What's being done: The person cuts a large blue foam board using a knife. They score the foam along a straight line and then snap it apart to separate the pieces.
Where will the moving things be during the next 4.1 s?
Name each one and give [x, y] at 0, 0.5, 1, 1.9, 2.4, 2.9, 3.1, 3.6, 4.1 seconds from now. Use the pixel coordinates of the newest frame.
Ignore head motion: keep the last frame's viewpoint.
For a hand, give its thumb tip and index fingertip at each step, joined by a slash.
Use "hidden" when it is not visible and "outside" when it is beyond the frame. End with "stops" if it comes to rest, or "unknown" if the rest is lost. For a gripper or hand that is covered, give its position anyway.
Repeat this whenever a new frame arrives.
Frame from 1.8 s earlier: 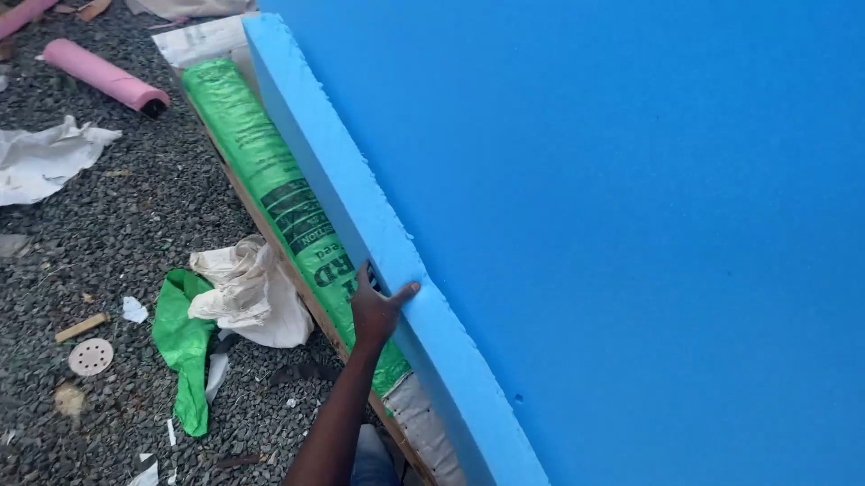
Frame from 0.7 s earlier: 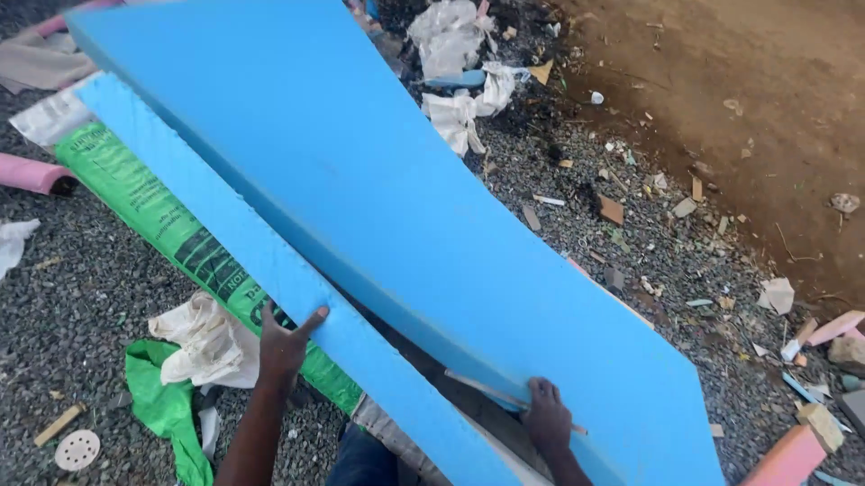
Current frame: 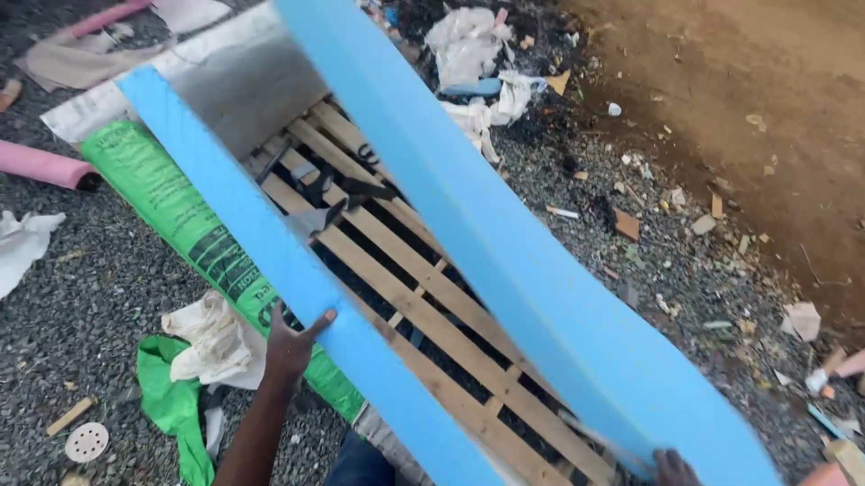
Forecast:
narrow blue foam slab: [318, 304] [327, 306] [331, 316] [217, 292] [185, 232] [166, 218] [159, 212] [141, 173] [131, 165]
wide blue foam sheet: [520, 270] [556, 326] [517, 247] stops
long thin knife blade: [608, 448] [564, 450] [447, 406] [191, 265] [158, 192] [166, 204] [176, 217] outside outside
left hand: [331, 312]/[282, 298] [333, 310]/[281, 298] [331, 306]/[324, 336] [294, 346]/[288, 374] [266, 288]/[242, 311] [84, 209]/[101, 230] outside outside outside
right hand: [637, 460]/[661, 443] [570, 466]/[579, 473] [447, 459]/[477, 397] [182, 320]/[229, 245] [177, 247]/[184, 195] [167, 243]/[183, 193] [163, 241]/[198, 198] [9, 83]/[25, 86] outside/[16, 65]

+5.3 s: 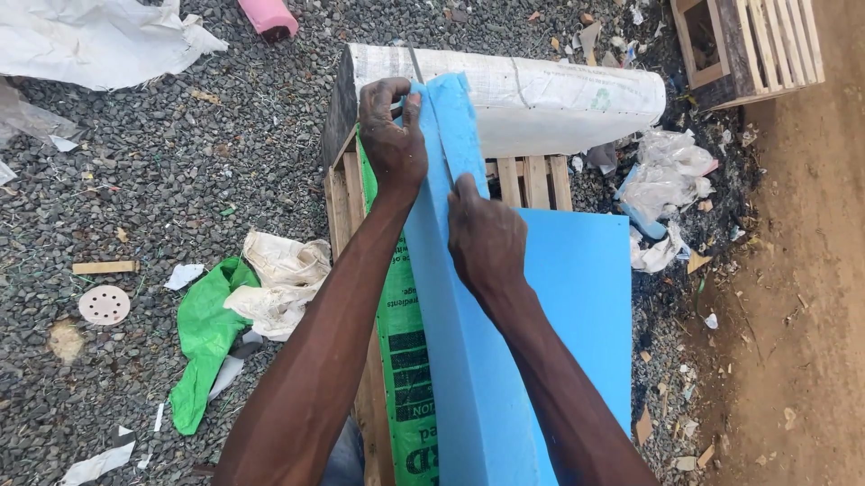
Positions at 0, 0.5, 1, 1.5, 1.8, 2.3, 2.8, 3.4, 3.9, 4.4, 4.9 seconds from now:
narrow blue foam slab: [476, 344] [479, 362] [487, 376] [491, 388] [462, 379] [453, 400] [461, 442] outside outside outside outside
long thin knife blade: [437, 139] [451, 220] [472, 222] [487, 323] [467, 359] [456, 356] [475, 465] outside outside outside outside
left hand: [413, 94]/[414, 90] [402, 97]/[403, 94] [469, 165]/[446, 184] [440, 168]/[432, 191] [419, 158]/[411, 182] [473, 249]/[458, 228] [473, 259]/[454, 243] [486, 408]/[487, 379] outside outside outside
right hand: [454, 188]/[466, 196] [459, 255]/[469, 267] [476, 237]/[484, 247] [490, 352]/[500, 357] [470, 388]/[482, 397] [456, 383]/[465, 383] outside outside outside outside outside

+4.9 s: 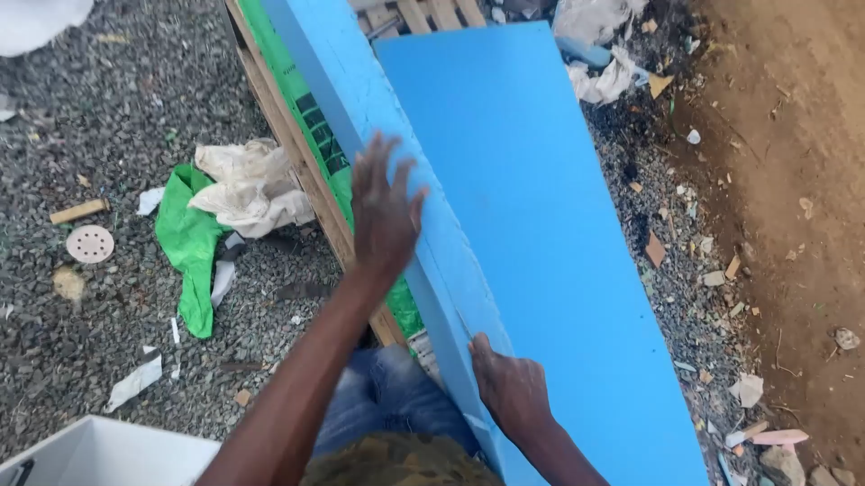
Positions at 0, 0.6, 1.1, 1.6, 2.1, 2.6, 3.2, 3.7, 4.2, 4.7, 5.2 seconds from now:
narrow blue foam slab: [419, 223] [447, 290] [475, 329] [462, 289] [466, 289] [462, 294] [478, 324] [476, 333] [486, 341] [498, 336] [489, 284]
long thin knife blade: [469, 332] [488, 386] [515, 454] [496, 371] [489, 356] [509, 397] [530, 441] [536, 470] outside outside [558, 467]
left hand: [422, 182]/[419, 165] [452, 262]/[451, 230] [476, 309]/[441, 313] [458, 311]/[445, 317] [458, 312]/[452, 318] [450, 319]/[435, 331] [515, 423]/[498, 436] [504, 432]/[495, 444] [510, 436]/[497, 453] [505, 373]/[570, 370] [491, 242]/[522, 238]
right hand: [471, 348]/[479, 345] [494, 412]/[502, 408] [515, 473]/[524, 473] [506, 406]/[511, 402] [501, 380]/[503, 366] [517, 423]/[525, 420] [534, 461]/[545, 460] outside/[548, 485] outside outside outside

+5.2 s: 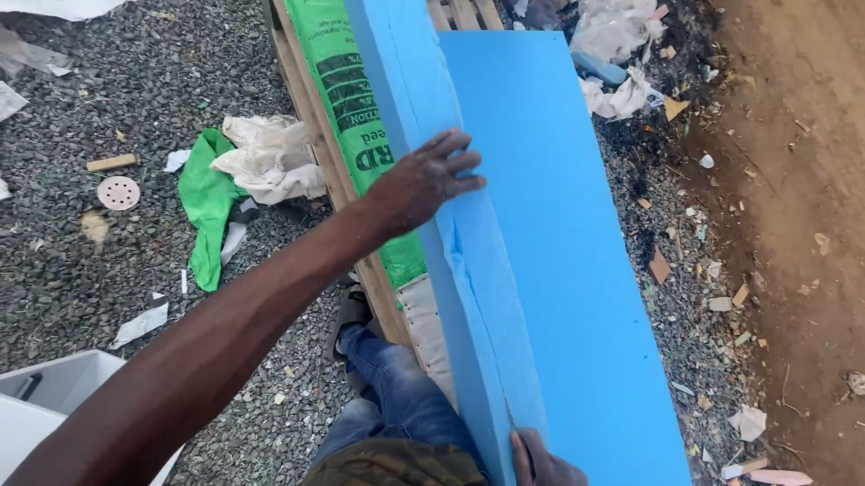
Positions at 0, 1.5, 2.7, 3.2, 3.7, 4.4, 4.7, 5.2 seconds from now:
narrow blue foam slab: [453, 223] [400, 187] [412, 226] [411, 241] [421, 254] [433, 288] [425, 290] [438, 309]
long thin knife blade: [512, 421] [431, 251] [469, 351] [490, 407] [506, 439] [499, 452] [502, 453] [495, 456]
left hand: [456, 182]/[486, 181] [427, 141]/[424, 136] [476, 291]/[473, 278] [474, 299]/[477, 281] [481, 295]/[479, 272] [502, 380]/[496, 342] [503, 379]/[481, 326] [481, 408]/[471, 398]
right hand: [512, 438]/[515, 450] [435, 265]/[447, 272] [473, 369]/[481, 369] [492, 424]/[502, 426] [509, 465]/[517, 463] [502, 475]/[504, 470] [503, 474]/[513, 473] [498, 475]/[503, 475]

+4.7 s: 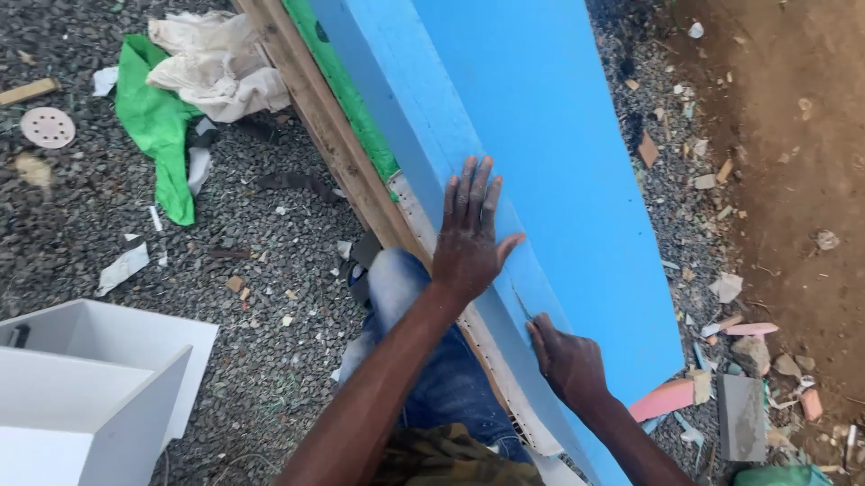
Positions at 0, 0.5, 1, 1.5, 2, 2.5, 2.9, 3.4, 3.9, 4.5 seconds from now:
narrow blue foam slab: [432, 149] [450, 165] [492, 224] [490, 236] [517, 290] [523, 299] [536, 313] [544, 329] [546, 329] [569, 350]
long thin knife blade: [527, 313] [520, 316] [526, 314] [553, 343] [565, 387] [591, 412] [597, 435] [585, 421] [610, 464] [614, 466]
left hand: [526, 233]/[500, 177] [507, 263]/[496, 256] [499, 262]/[511, 255] [492, 263]/[509, 250] [544, 345]/[543, 327] [535, 338]/[551, 324] [532, 346]/[564, 335] [578, 410]/[591, 394] [556, 399]/[584, 383] [631, 459]/[618, 441]
right hand: [531, 330]/[539, 329] [526, 332]/[530, 332] [536, 332]/[534, 318] [558, 353]/[562, 351] [571, 403]/[576, 399] [598, 428]/[600, 421] [605, 454]/[612, 450] [591, 435]/[596, 432] [614, 479]/[616, 469] [622, 485]/[623, 478]

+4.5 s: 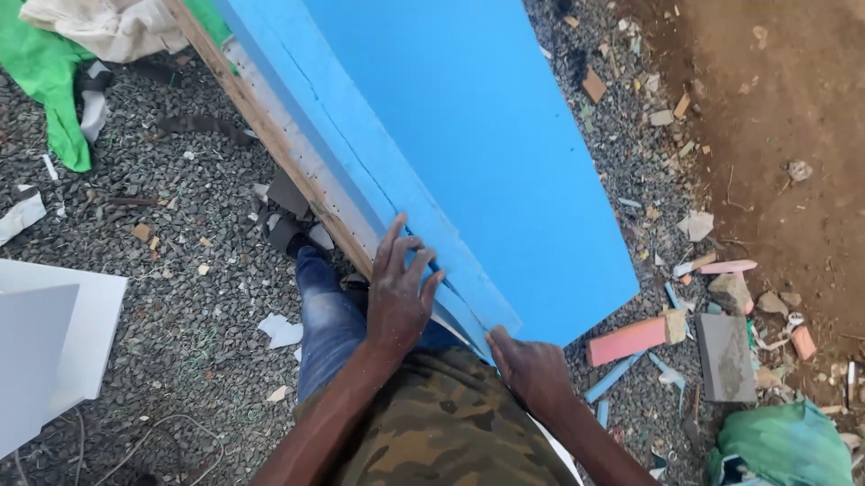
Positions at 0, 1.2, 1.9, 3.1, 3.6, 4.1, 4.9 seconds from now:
narrow blue foam slab: [345, 135] [350, 118] [297, 76] outside outside [276, 54] [391, 214]
long thin knife blade: [484, 328] hidden [424, 156] [461, 164] [422, 216] [425, 363] [454, 312]
left hand: [444, 269]/[437, 257] [434, 267]/[450, 252] [428, 284]/[426, 269] outside outside [368, 301]/[355, 284] [444, 269]/[431, 273]
right hand: [491, 344]/[496, 341] [569, 448]/[581, 442] [392, 210]/[441, 174] [471, 188]/[464, 192] [399, 251]/[387, 248] [369, 375]/[379, 361] [417, 356]/[411, 338]

